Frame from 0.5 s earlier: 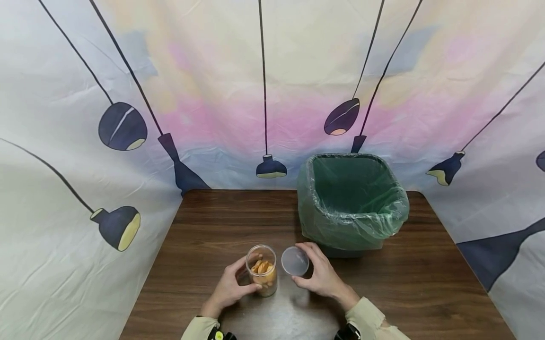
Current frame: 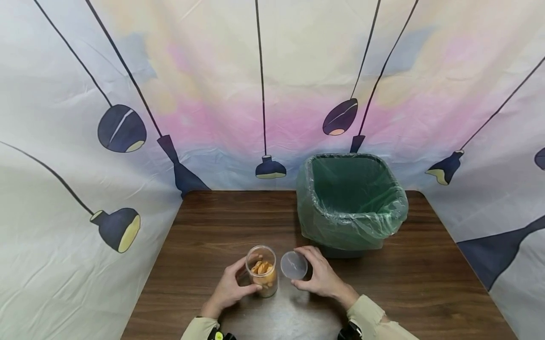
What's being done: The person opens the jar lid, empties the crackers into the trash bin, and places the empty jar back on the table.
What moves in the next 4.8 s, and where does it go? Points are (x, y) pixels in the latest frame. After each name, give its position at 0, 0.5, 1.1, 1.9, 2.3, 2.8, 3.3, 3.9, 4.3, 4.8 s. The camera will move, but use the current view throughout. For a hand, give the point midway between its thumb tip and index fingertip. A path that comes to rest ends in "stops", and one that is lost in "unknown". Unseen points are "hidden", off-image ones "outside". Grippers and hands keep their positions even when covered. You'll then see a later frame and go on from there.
round clear plastic lid: (294, 265) (294, 272) (295, 273) (295, 276) stops
right hand: (287, 267) (286, 274) (287, 275) (288, 278) (288, 280) (288, 280) (288, 280) (287, 277) (287, 271) (281, 264)

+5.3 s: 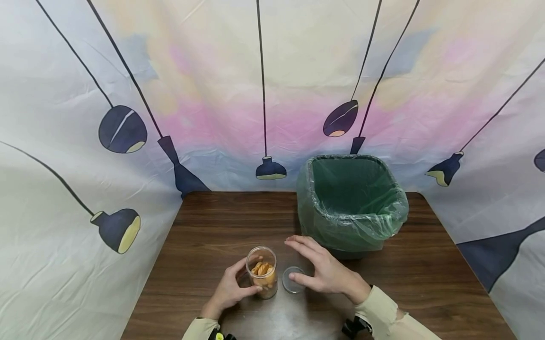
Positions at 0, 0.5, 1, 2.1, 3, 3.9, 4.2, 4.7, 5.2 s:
right hand: (281, 260) (292, 238) (298, 233) (342, 200) (362, 188) (387, 181) (392, 179) (394, 180) (396, 183)

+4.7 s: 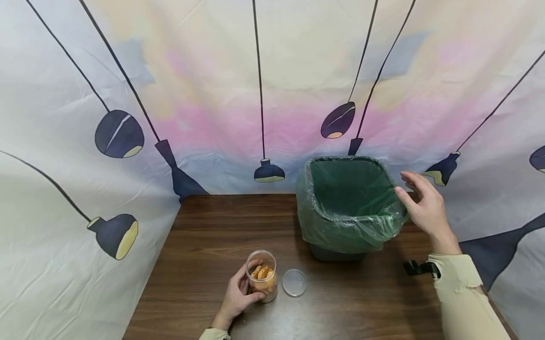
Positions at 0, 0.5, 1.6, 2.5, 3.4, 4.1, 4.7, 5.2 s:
clear plastic jar of crackers: (262, 276) (262, 276) (263, 276) (262, 276) (259, 272) (256, 261) (253, 249) (258, 237)
left hand: (254, 279) (255, 279) (255, 278) (255, 279) (253, 274) (249, 262) (247, 249) (250, 239)

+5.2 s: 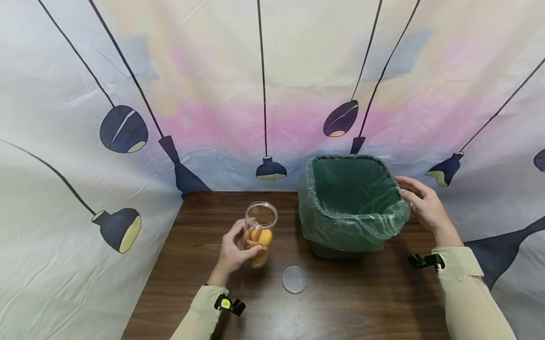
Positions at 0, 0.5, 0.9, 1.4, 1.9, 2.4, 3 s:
clear plastic jar of crackers: (259, 234) (264, 223) (267, 214) (271, 203) (273, 197) (276, 192) (279, 191)
left hand: (251, 236) (255, 224) (258, 214) (263, 202) (266, 195) (269, 189) (274, 187)

